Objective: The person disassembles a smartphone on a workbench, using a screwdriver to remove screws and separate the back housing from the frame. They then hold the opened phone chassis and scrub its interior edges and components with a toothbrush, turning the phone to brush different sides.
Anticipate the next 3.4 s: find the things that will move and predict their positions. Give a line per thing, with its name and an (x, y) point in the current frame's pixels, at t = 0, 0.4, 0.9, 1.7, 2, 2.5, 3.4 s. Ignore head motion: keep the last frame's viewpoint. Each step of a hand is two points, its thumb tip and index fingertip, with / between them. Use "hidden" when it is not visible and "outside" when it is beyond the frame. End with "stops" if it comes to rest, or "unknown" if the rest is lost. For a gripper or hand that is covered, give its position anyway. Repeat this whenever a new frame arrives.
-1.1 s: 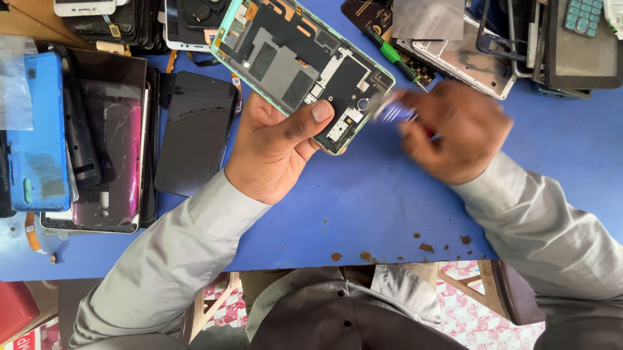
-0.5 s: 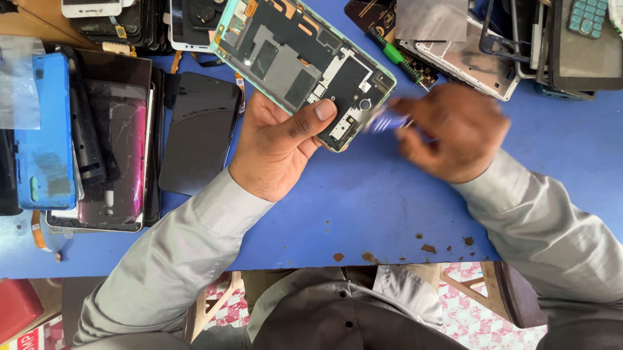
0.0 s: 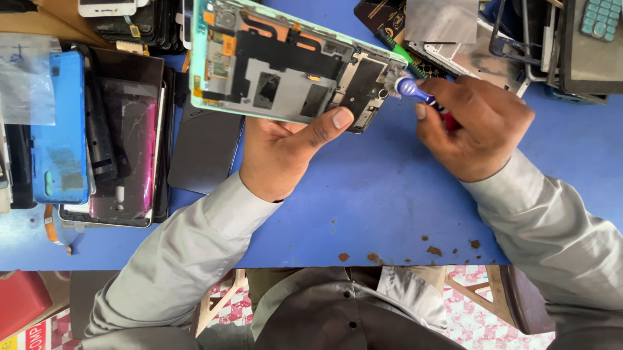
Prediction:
opened phone chassis with mint green frame: (292, 66) (295, 64) (292, 60) (285, 61) (285, 59) (287, 57) (279, 58)
blue, white and red toothbrush: (428, 99) (422, 99) (386, 122) (423, 94) (410, 100) (446, 69) (434, 52)
left hand: (345, 119)/(341, 92) (342, 112)/(339, 82) (338, 104)/(334, 87) (337, 105)/(333, 86) (336, 104)/(332, 89) (332, 101)/(328, 84) (323, 91)/(315, 79)
right hand: (414, 104)/(420, 88) (409, 106)/(411, 88) (392, 120)/(393, 104) (412, 101)/(416, 85) (408, 106)/(410, 88) (432, 84)/(437, 70) (443, 68)/(439, 42)

